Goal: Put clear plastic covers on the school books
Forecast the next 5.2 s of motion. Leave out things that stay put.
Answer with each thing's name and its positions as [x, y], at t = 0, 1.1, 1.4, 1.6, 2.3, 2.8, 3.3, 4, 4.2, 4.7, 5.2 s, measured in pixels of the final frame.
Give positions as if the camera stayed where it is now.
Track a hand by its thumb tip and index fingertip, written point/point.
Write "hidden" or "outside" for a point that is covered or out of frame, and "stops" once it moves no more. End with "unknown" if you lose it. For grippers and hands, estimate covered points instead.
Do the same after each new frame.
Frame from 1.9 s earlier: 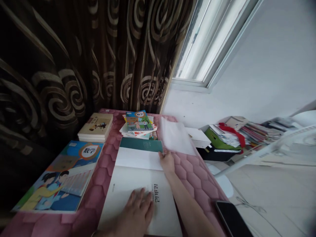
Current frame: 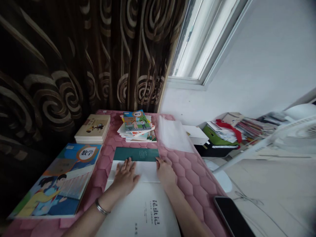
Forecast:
left hand: [138, 175]/[135, 163] [136, 162]/[137, 152] [129, 158]/[128, 148] [123, 158]/[122, 148] [126, 157]/[125, 148] [121, 157]/[119, 148] [143, 159]/[142, 150] [123, 157]/[121, 148] [119, 157]/[118, 149] [112, 171]/[115, 163] [112, 171]/[115, 164]
right hand: [159, 162]/[157, 158] [129, 155]/[132, 148] [145, 156]/[151, 149] [148, 156]/[153, 150] [141, 157]/[147, 149] [145, 155]/[151, 149] [147, 156]/[153, 149] [146, 155]/[151, 149] [149, 156]/[154, 149] [123, 156]/[131, 151] [114, 154]/[121, 154]

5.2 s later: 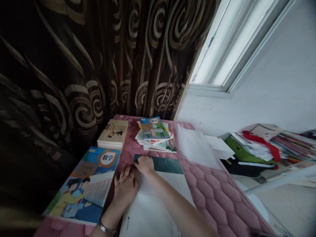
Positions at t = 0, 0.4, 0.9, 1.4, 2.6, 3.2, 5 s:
left hand: [132, 180]/[134, 171] [132, 179]/[134, 170] [132, 180]/[134, 170] [131, 179]/[134, 169] [184, 186]/[179, 173] [185, 186]/[179, 173] unknown
right hand: [132, 160]/[139, 161] [133, 155]/[139, 154] [134, 151]/[140, 152] [180, 176]/[174, 176] [178, 161]/[183, 163] [179, 163]/[184, 165] unknown

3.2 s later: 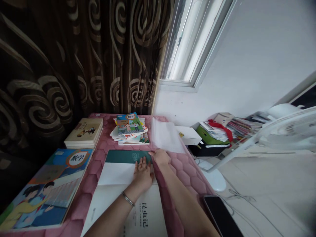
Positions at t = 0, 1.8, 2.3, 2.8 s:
clear plastic book cover: [128, 159] hidden [98, 178] [92, 184]

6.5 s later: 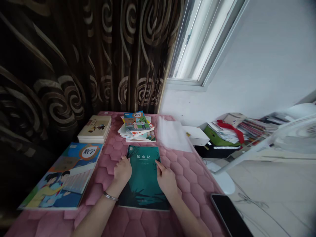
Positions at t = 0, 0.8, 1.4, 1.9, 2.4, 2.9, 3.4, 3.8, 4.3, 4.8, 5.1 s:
green paperback book: [144, 176] [143, 175] [143, 175] [143, 175] [143, 175] [143, 175] [143, 175] [143, 176] [146, 175] [141, 179] [138, 176]
clear plastic book cover: [144, 176] [143, 175] [143, 175] [143, 175] [143, 175] [143, 175] [143, 175] [143, 176] [146, 175] [141, 179] [138, 176]
right hand: [159, 167]/[155, 161] [158, 165]/[154, 157] [136, 176]/[131, 163] [125, 187]/[120, 172] [141, 160]/[140, 151] [147, 171]/[144, 160] [155, 188]/[155, 176] [161, 176]/[159, 167] [161, 176]/[161, 170] [157, 174]/[156, 170] [156, 167]/[148, 170]

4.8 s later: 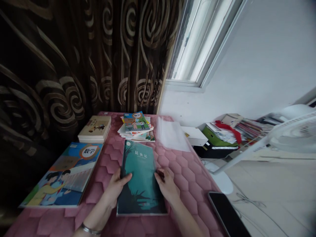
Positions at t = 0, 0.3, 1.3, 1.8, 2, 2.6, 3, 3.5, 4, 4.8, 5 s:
green paperback book: [140, 177] [137, 174] [135, 161] [137, 173] [136, 174] [137, 175] [137, 175] [137, 175] [137, 175] [138, 178] [139, 181]
clear plastic book cover: [140, 177] [137, 174] [135, 161] [136, 173] [136, 174] [137, 175] [137, 175] [137, 178] [136, 174] [137, 139] [136, 139]
left hand: [135, 173]/[131, 167] [129, 171]/[127, 165] [116, 143]/[123, 147] [120, 157]/[121, 152] [123, 154]/[124, 146] [135, 186]/[137, 170] [119, 197]/[129, 183] [116, 195]/[127, 186] [126, 208]/[140, 198] [143, 205]/[147, 192] [146, 211]/[148, 196]
right hand: [156, 173]/[155, 169] [155, 166]/[147, 169] [150, 174]/[144, 171] [143, 191]/[138, 187] [143, 196]/[138, 187] [152, 198]/[143, 188] [157, 198]/[148, 190] [164, 190]/[155, 189] [161, 180]/[157, 185] [159, 132]/[157, 136] [158, 128]/[156, 131]

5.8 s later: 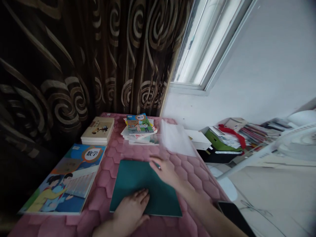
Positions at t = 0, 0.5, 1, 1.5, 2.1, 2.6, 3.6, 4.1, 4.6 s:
left hand: [147, 217]/[151, 196] [147, 214]/[151, 199] [137, 211]/[144, 202] [123, 169]/[122, 172] [120, 148]/[120, 150] unknown
right hand: [151, 162]/[147, 158] [158, 220]/[151, 199] [160, 209]/[152, 201] [160, 171]/[155, 169] [130, 174]/[129, 160] [130, 175]/[128, 161] [130, 176]/[127, 164] [130, 175]/[128, 163] [135, 170]/[134, 160]

